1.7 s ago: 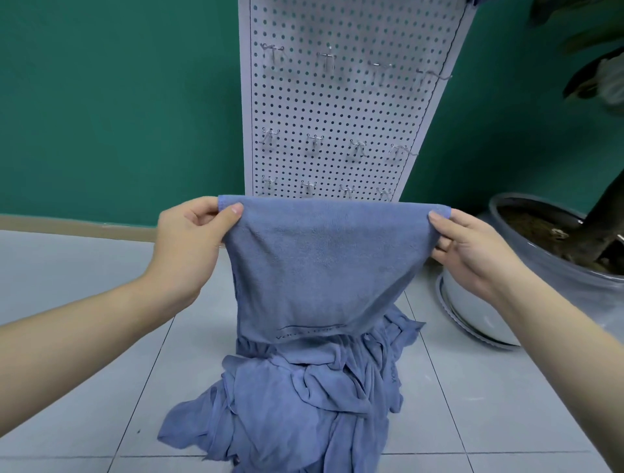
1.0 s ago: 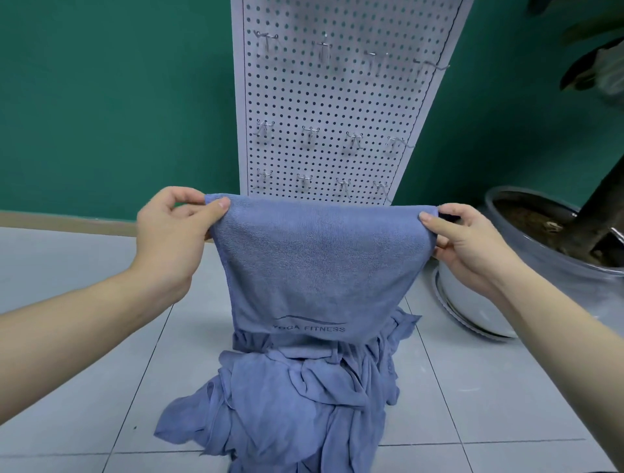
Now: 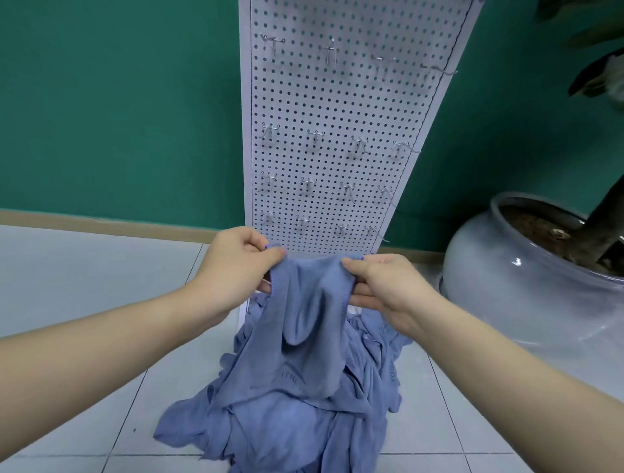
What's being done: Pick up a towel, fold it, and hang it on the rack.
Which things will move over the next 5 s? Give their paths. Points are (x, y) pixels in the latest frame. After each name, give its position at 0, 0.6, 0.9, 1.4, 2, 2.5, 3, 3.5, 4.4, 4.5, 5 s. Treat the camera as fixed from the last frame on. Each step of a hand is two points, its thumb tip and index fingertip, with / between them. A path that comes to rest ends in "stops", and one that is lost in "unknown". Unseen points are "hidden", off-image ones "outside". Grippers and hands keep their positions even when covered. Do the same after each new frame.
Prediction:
blue towel: (302, 327) (297, 325) (299, 320) (294, 337) (324, 287) (355, 302) (361, 293) (346, 296) (320, 290) stops
left hand: (279, 249)/(267, 257) (297, 258)/(303, 255) (296, 257)/(311, 246) (293, 307)/(289, 294) (306, 264)/(314, 253) (316, 266)/(303, 255) (326, 272)/(295, 285) (325, 247)/(322, 242) (317, 244)/(306, 248) (323, 250)/(324, 245) (319, 245)/(309, 229)
right hand: (343, 265)/(340, 276) (302, 251)/(307, 284) (306, 234)/(299, 265) (316, 242)/(315, 269) (375, 213)/(378, 241) (389, 208)/(395, 238) (396, 203)/(410, 237) (363, 212)/(357, 229) (333, 231)/(357, 273) (336, 230)/(345, 270) (318, 242)/(314, 257)

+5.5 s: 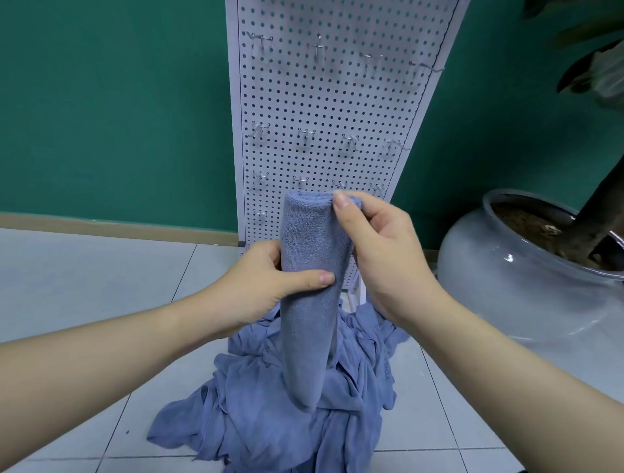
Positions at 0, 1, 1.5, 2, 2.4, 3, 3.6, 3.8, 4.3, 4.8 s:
blue towel: (312, 297) (361, 199) (338, 219) (308, 248) (284, 272) (303, 251) (287, 104) (269, 37) outside outside
left hand: (327, 277)/(329, 255) (311, 303)/(300, 297) (321, 280)/(326, 246) (305, 261)/(306, 248) (309, 251)/(306, 237) (306, 228)/(288, 204) (286, 159)/(280, 121) (268, 82)/(271, 47) outside outside
right hand: (334, 198)/(317, 212) (427, 114)/(406, 120) (371, 161)/(357, 161) (378, 213)/(376, 223) (322, 285)/(324, 215) (341, 238)/(315, 211) (299, 144)/(303, 111) (284, 68)/(295, 41) outside outside

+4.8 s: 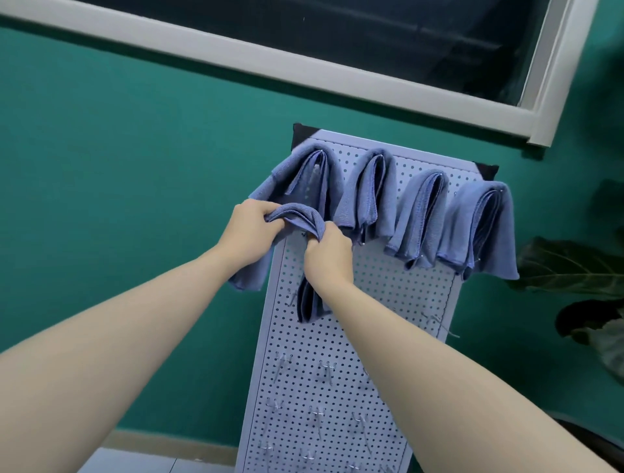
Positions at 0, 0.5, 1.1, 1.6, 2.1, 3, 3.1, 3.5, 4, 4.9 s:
blue towel: (297, 218) (291, 276) outside stops
left hand: (278, 222)/(287, 226) (284, 262)/(276, 273) (242, 364)/(249, 355) outside outside (356, 447)/(358, 453) (354, 455)/(356, 462) outside outside outside
right hand: (320, 237)/(315, 236) (318, 264)/(305, 264) (313, 414)/(315, 385) outside outside outside outside outside outside outside

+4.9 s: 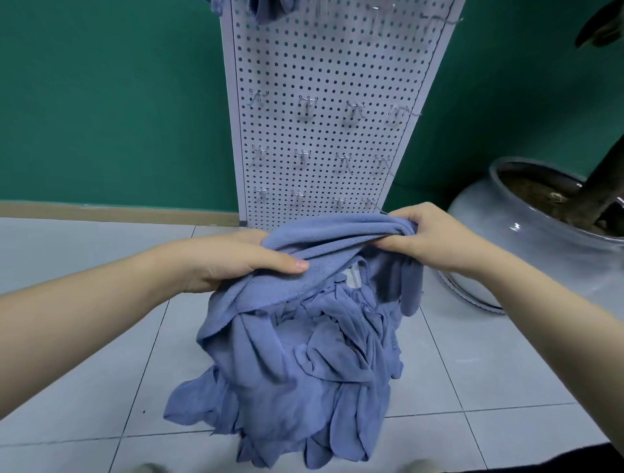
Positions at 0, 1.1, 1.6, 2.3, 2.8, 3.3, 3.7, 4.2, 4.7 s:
blue towel: (307, 268) (303, 287) (318, 287) (333, 271) (333, 265) (322, 267) (315, 249) (317, 229) (324, 226)
left hand: (310, 276)/(314, 266) (309, 230)/(319, 243) (322, 247)/(314, 239) (325, 241)/(337, 249) (320, 258)/(328, 263) (295, 209)/(297, 225) (255, 179)/(274, 184) (226, 162)/(242, 169) (233, 164)/(249, 173)
right hand: (372, 242)/(377, 246) (322, 239)/(315, 257) (326, 229)/(317, 238) (331, 235)/(328, 217) (342, 230)/(333, 212) (353, 204)/(340, 212) (382, 193)/(365, 213) (419, 168)/(408, 189) (429, 160)/(428, 180)

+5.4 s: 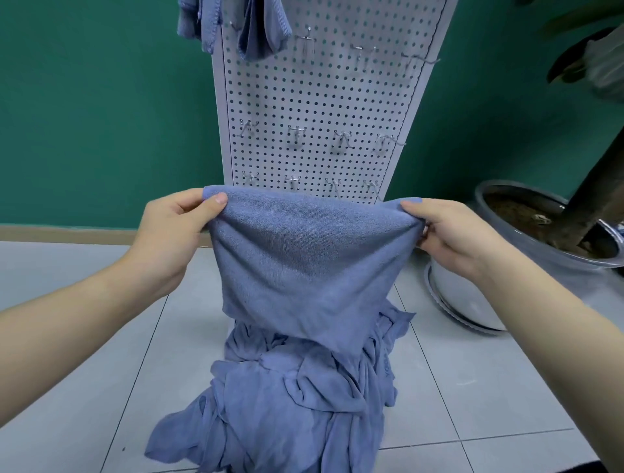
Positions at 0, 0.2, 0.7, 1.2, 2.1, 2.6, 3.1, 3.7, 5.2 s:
blue towel: (307, 263) (300, 257) (302, 247) (292, 247) (291, 281) (279, 312) (289, 314) (288, 318) (343, 284)
left hand: (220, 198)/(233, 194) (223, 200)/(230, 195) (201, 173)/(211, 181) (196, 179)/(189, 181) (223, 202)/(203, 211) (290, 243)/(290, 242) (299, 246)/(300, 248) (299, 249)/(303, 231) (304, 283)/(304, 292)
right hand: (400, 204)/(390, 212) (402, 197)/(402, 225) (405, 188)/(393, 194) (407, 184)/(398, 195) (371, 210)/(373, 217) (301, 244)/(305, 251) (308, 240)/(304, 241) (304, 243)/(299, 239) (375, 199)/(370, 208)

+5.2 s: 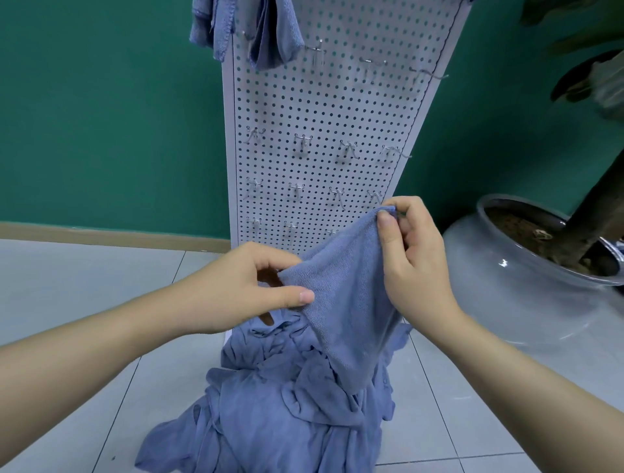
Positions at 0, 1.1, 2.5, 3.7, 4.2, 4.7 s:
blue towel: (349, 297) (292, 303) (310, 292) (317, 290) (358, 228) (356, 239)
left hand: (309, 295)/(310, 305) (283, 255)/(285, 253) (310, 262)/(317, 238) (332, 295)/(328, 280) (329, 326)/(334, 316) (327, 308)/(333, 272)
right hand: (383, 213)/(378, 221) (331, 259)/(320, 262) (327, 250)/(306, 259) (318, 237)/(311, 241) (390, 158)/(373, 154) (390, 174)/(372, 167)

